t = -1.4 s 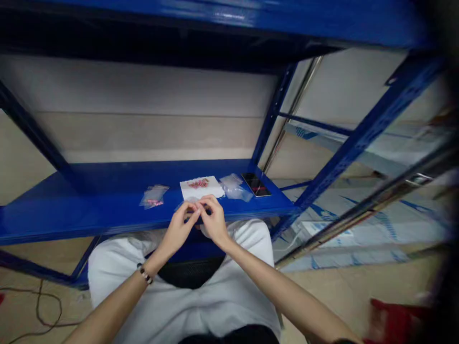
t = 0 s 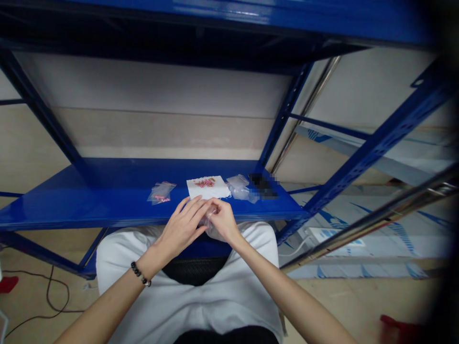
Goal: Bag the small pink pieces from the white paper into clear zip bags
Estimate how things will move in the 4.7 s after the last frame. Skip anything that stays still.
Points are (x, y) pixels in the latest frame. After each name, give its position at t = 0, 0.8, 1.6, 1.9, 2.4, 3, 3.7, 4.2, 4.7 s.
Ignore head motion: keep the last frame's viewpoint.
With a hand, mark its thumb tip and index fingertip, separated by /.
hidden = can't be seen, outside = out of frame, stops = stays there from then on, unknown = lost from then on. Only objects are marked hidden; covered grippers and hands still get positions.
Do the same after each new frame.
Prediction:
clear zip bag: (209, 221) (193, 215) (184, 199) (189, 194) (189, 196) (185, 194) (195, 208) (196, 218) (180, 207)
small pink piece: hidden hidden hidden hidden hidden (218, 175) (206, 205) hidden hidden
left hand: (207, 226)/(212, 204) (200, 221)/(198, 206) (194, 198)/(192, 188) (197, 194)/(195, 186) (199, 197)/(197, 188) (193, 194)/(193, 188) (204, 214)/(202, 201) (205, 221)/(203, 208) (187, 210)/(186, 198)
right hand: (206, 212)/(204, 209) (206, 205)/(203, 203) (216, 181)/(213, 182) (218, 181)/(214, 181) (216, 182)/(214, 182) (219, 173)/(217, 174) (206, 207)/(206, 206) (215, 201)/(210, 200) (194, 212)/(190, 206)

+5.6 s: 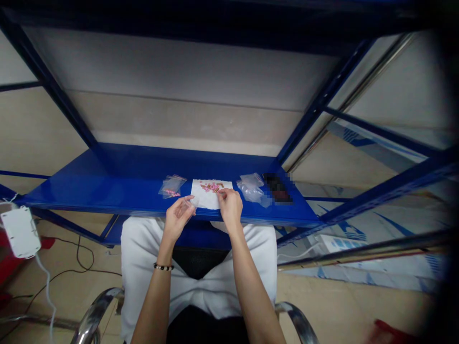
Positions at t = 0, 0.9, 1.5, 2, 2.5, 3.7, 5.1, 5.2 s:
clear zip bag: (187, 204) (202, 222) (205, 221) (205, 219) (211, 223) (199, 240) (197, 230) (197, 230)
small pink piece: (217, 192) (217, 220) hidden hidden hidden hidden hidden hidden
small pink piece: hidden hidden hidden hidden (218, 189) (203, 234) hidden hidden
left hand: (194, 206)/(193, 197) (208, 230)/(206, 213) (211, 228)/(210, 213) (210, 223)/(211, 210) (219, 228)/(220, 213) (207, 244)/(210, 229) (202, 235)/(205, 220) (201, 234)/(204, 219)
right hand: (220, 192)/(219, 192) (217, 222)/(217, 220) (223, 210)/(217, 209) (222, 190)/(219, 190) (220, 190)/(218, 190) (204, 237)/(205, 234) (221, 191)/(219, 193) (222, 190)/(220, 191)

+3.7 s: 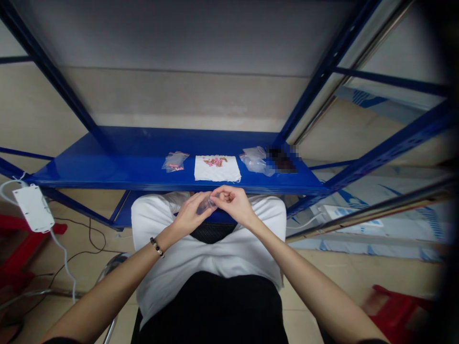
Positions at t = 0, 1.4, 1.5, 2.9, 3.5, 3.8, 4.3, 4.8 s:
clear zip bag: (207, 204) (205, 196) (204, 195) (209, 206) (208, 208) (207, 204) (198, 195) (200, 195)
small pink piece: hidden (223, 163) (224, 161) (215, 196) hidden hidden hidden hidden
left hand: (215, 207)/(217, 195) (209, 198)/(212, 186) (209, 198)/(210, 186) (208, 197)/(221, 210) (208, 195)/(223, 209) (206, 192)/(223, 202) (195, 181)/(216, 186) (198, 185)/(213, 190)
right hand: (212, 198)/(212, 197) (226, 164)/(224, 165) (227, 161)/(225, 163) (215, 197)/(214, 199) (216, 194)/(214, 202) (233, 175)/(227, 177) (223, 158)/(221, 160) (224, 157)/(221, 160)

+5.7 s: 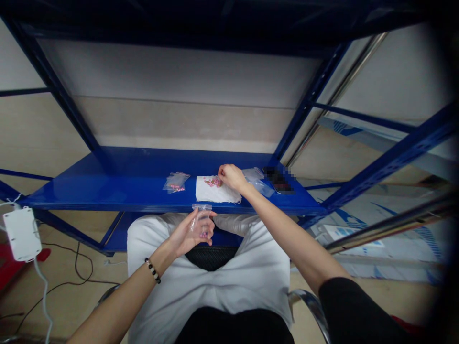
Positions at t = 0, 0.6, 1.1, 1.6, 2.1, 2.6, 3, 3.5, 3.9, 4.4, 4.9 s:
clear zip bag: (202, 221) (209, 227) (211, 234) (212, 234) (212, 235) (208, 230) (201, 220) (200, 217) (205, 222) (215, 232) (214, 235)
small pink piece: (219, 175) (221, 211) (217, 222) (216, 222) hidden hidden hidden hidden hidden hidden hidden
small pink piece: hidden hidden hidden hidden hidden hidden hidden (231, 178) (225, 212) (219, 222) hidden
left hand: (199, 208)/(216, 214) (209, 217)/(222, 232) (212, 222)/(220, 246) (213, 222)/(221, 245) (207, 217)/(225, 238) (202, 213)/(223, 223) (193, 205)/(216, 212) (191, 205)/(213, 210) (199, 211)/(216, 218) (212, 223)/(224, 232) (211, 224)/(226, 232)
right hand: (222, 175)/(219, 175) (223, 213)/(221, 212) (220, 223)/(217, 222) (219, 226)/(214, 226) (221, 223)/(216, 224) (242, 193)/(237, 190) (229, 179)/(228, 178) (233, 178)/(233, 179) (225, 216)/(225, 214) (223, 223)/(219, 222) (221, 225)/(220, 228)

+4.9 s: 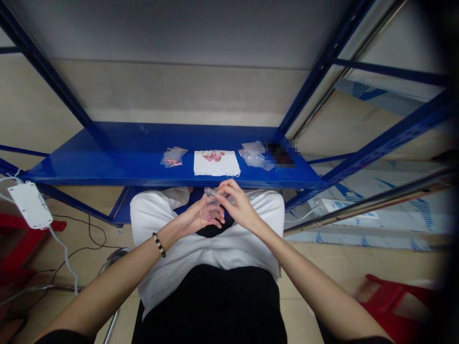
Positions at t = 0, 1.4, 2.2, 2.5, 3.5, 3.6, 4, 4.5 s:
clear zip bag: (211, 204) (214, 206) (214, 204) (220, 199) (222, 205) (221, 205) (219, 205) (213, 195)
left hand: (208, 194)/(223, 202) (214, 197)/(215, 200) (218, 202)/(219, 201) (220, 204)/(222, 209) (221, 205)/(221, 208) (220, 204)/(222, 208) (219, 202)/(220, 207) (209, 191)/(211, 194)
right hand: (218, 194)/(217, 198) (220, 193)/(220, 182) (221, 191)/(221, 183) (228, 184)/(229, 179) (219, 191)/(220, 195) stops

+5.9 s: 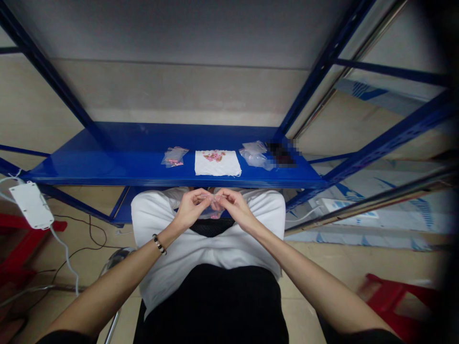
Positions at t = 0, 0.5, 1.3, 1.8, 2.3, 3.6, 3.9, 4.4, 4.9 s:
clear zip bag: (213, 205) (211, 203) (213, 207) (211, 208) (212, 204) (175, 156) stops
clear zip bag: hidden hidden hidden hidden hidden (257, 148) (254, 149) (260, 133) (215, 198)
left hand: (215, 198)/(214, 200) (209, 191)/(210, 197) (213, 193)/(212, 199) (211, 192)/(210, 199) (207, 190)/(209, 198) (194, 190)/(203, 175) (206, 221)/(224, 210) (207, 206)/(219, 201) (215, 199)/(216, 204)
right hand: (215, 197)/(216, 203) (218, 192)/(218, 201) (216, 197)/(219, 205) (216, 196)/(218, 203) (218, 194)/(218, 202) (269, 143)/(271, 135) (262, 147)/(265, 141) (271, 134)/(269, 134) (220, 200)/(216, 203)

